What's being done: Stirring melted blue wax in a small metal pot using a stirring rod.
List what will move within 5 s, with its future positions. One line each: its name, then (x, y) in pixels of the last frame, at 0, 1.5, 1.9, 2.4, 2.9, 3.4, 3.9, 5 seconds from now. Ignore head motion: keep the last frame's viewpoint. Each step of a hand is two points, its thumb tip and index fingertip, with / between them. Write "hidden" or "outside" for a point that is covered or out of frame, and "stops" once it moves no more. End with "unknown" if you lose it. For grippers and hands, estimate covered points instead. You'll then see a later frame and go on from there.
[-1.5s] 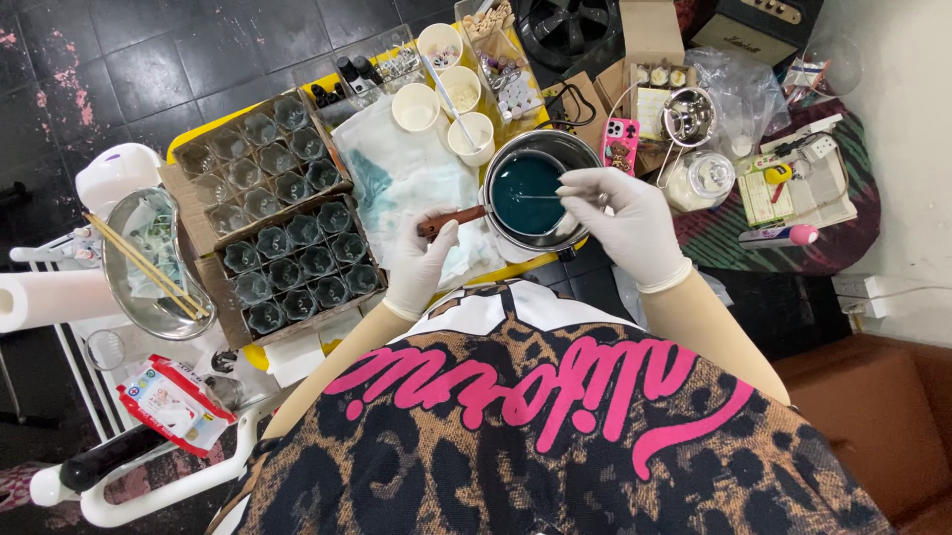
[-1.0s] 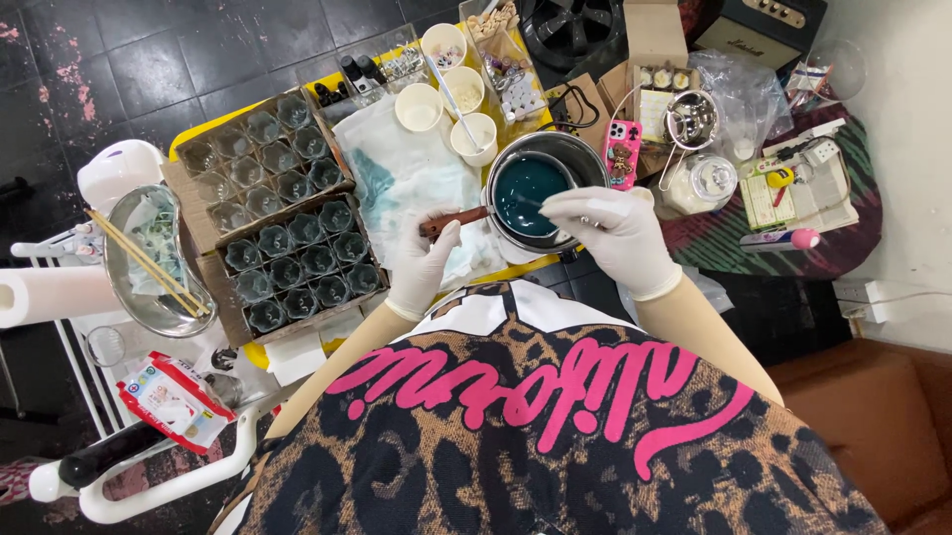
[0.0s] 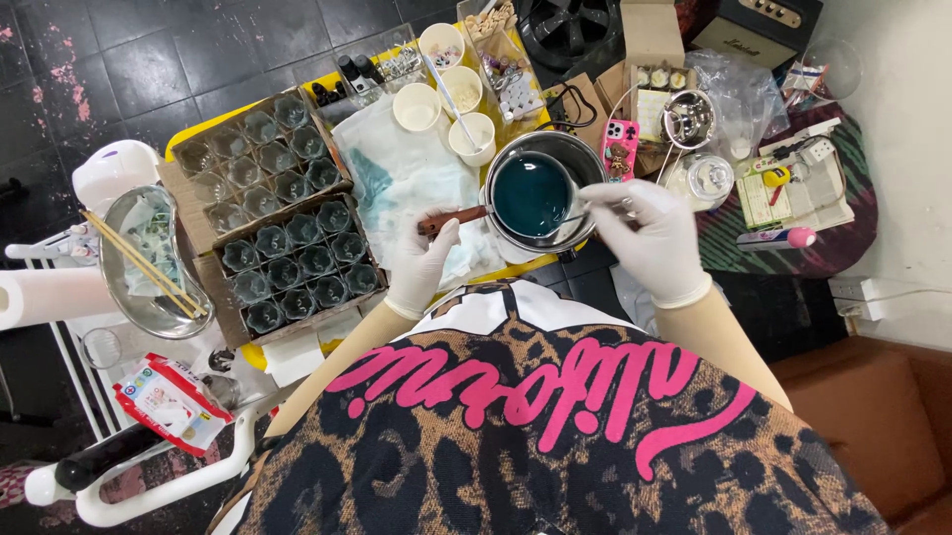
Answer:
thin metal stirring rod: (583, 214) (559, 199) (553, 222) (576, 215) (589, 204) (583, 188) (564, 194) (556, 205)
right hand: (592, 206)/(585, 196) (567, 209)/(558, 196) (563, 229)/(554, 221) (582, 217)/(568, 202) (595, 206)/(581, 192) (592, 193)/(581, 177) (570, 201)/(559, 188) (563, 217)/(553, 205)

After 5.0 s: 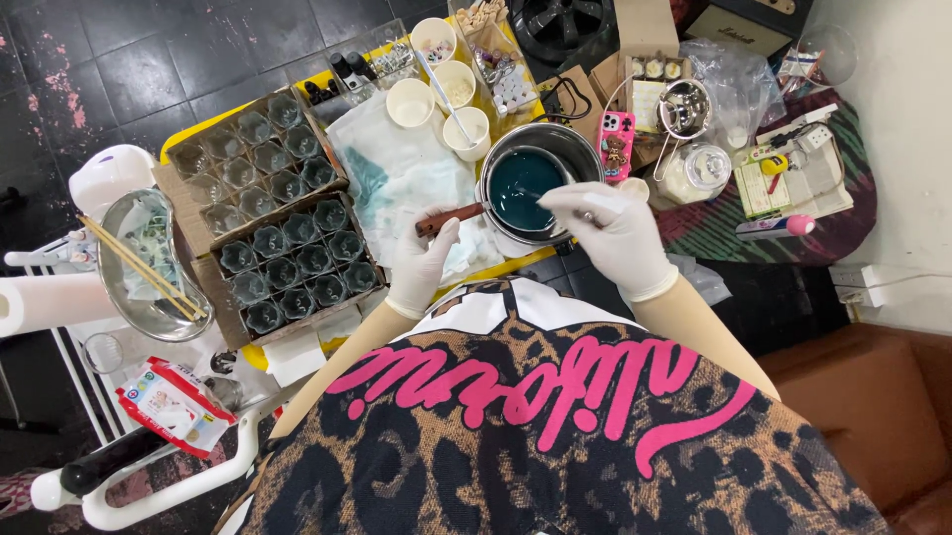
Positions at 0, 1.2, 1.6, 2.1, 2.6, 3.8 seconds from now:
thin metal stirring rod: (550, 202) (548, 216) (588, 203) (580, 191) (554, 198) (548, 204)
right hand: (557, 214)/(548, 202) (553, 224)/(544, 213) (596, 204)/(586, 189) (590, 201)/(580, 184) (560, 216)/(550, 201) (556, 215)/(546, 202)

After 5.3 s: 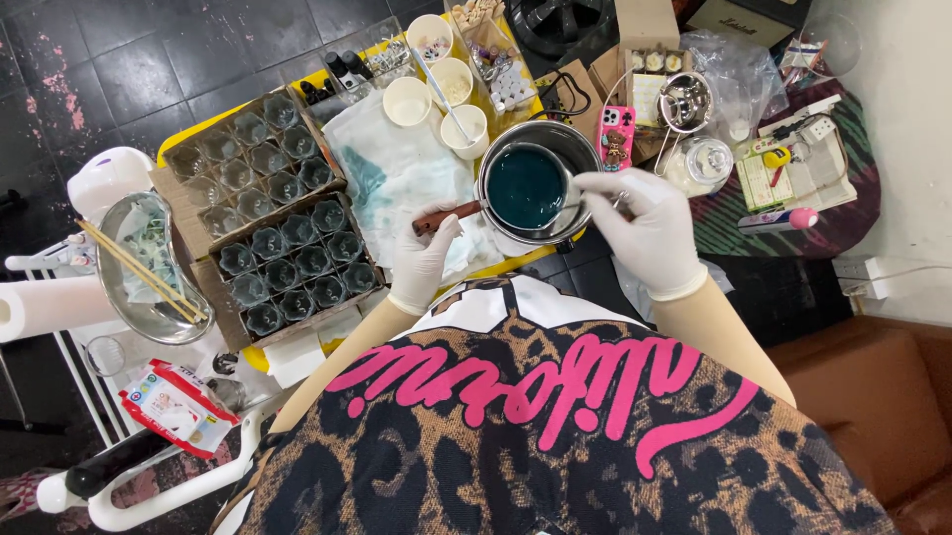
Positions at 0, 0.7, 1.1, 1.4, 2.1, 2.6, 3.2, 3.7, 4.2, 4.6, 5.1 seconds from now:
thin metal stirring rod: (585, 190) (578, 205) (572, 182) (558, 219) (548, 217) (566, 216) (555, 222) (593, 206) (599, 191) (554, 206) (576, 209)
right hand: (587, 197)/(580, 184) (580, 207)/(572, 193) (581, 194)/(573, 179) (562, 228)/(552, 215) (552, 228)/(540, 214) (570, 221)/(560, 213) (568, 229)/(555, 220) (599, 212)/(588, 205) (605, 200)/(596, 189) (560, 221)/(550, 211) (584, 214)/(576, 205)

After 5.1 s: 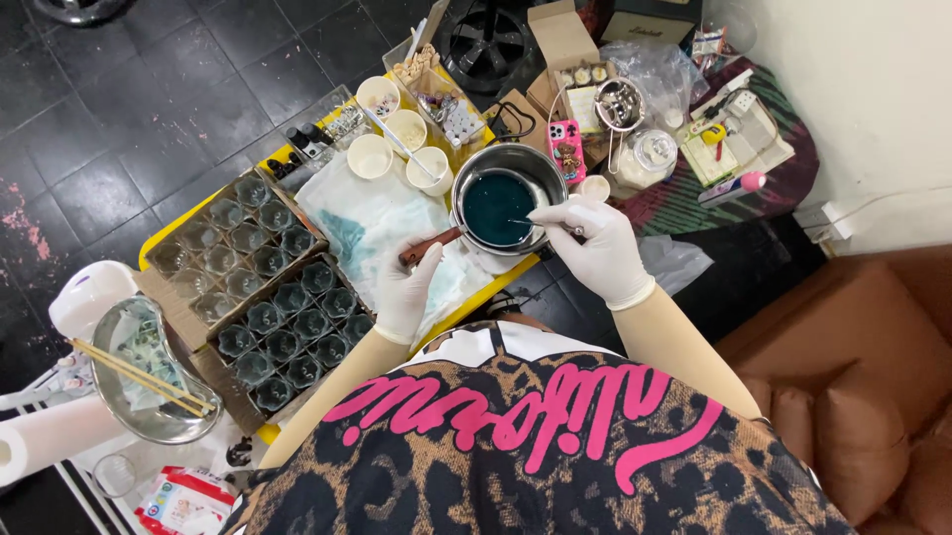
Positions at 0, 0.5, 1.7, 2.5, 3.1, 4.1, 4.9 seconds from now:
thin metal stirring rod: (537, 223) (545, 210) (467, 218) (482, 222) (477, 240) (513, 245) (523, 234)
left hand: (438, 252)/(432, 237) (435, 256)/(431, 242) (410, 288)/(405, 273) (415, 295)/(409, 285) (427, 293)/(422, 279) (422, 304)/(418, 290) (423, 300)/(419, 287)
right hand: (545, 226)/(535, 219) (555, 211)/(543, 198) (472, 220)/(460, 214) (484, 223)/(469, 216) (478, 246)/(465, 239) (521, 253)/(502, 244) (536, 236)/(523, 229)

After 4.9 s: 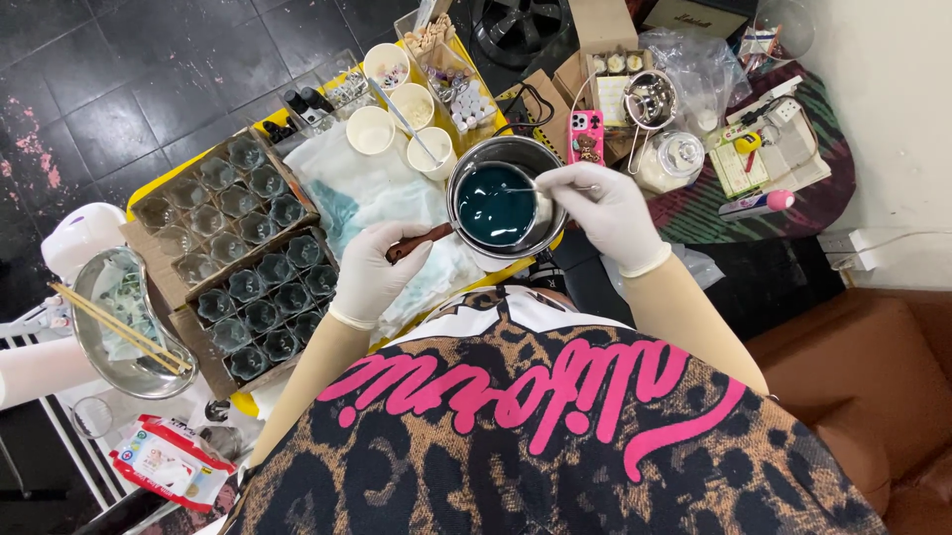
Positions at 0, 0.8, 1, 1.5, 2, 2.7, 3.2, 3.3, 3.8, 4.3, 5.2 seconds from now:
thin metal stirring rod: (541, 189) (547, 209) (508, 205) (519, 206) (529, 192) (523, 228) (539, 227) (526, 223) (532, 225) (535, 229) (566, 201)
right hand: (554, 192)/(542, 184) (558, 204)/(545, 198) (514, 212)/(500, 205) (526, 217)/(511, 204) (537, 204)/(518, 190) (526, 235)/(512, 229) (545, 233)/(529, 226) (536, 233)/(522, 227) (544, 230)/(527, 226) (549, 232)/(529, 225) (569, 204)/(555, 186)

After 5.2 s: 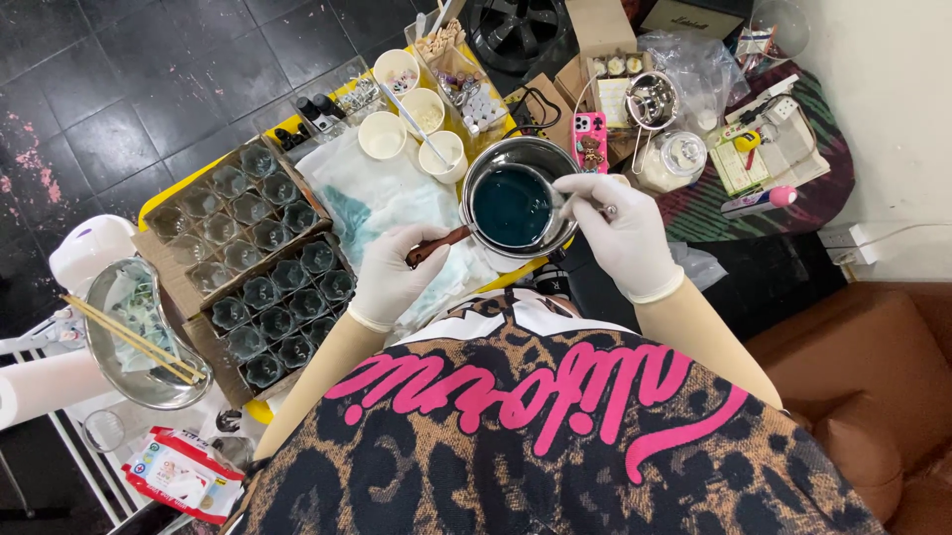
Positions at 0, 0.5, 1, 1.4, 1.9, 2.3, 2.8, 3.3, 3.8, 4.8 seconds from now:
thin metal stirring rod: (571, 202) (562, 198) (545, 205) (534, 217) (550, 197) (543, 184) (527, 201) (528, 215) (535, 224) (532, 234)
right hand: (574, 205)/(560, 188) (572, 200)/(556, 189) (547, 207)/(537, 201) (534, 226)/(522, 211) (560, 194)/(545, 191) (556, 189)/(543, 180) (533, 212)/(523, 201) (540, 222)/(526, 217) (543, 228)/(531, 222) (540, 238)/(530, 231)

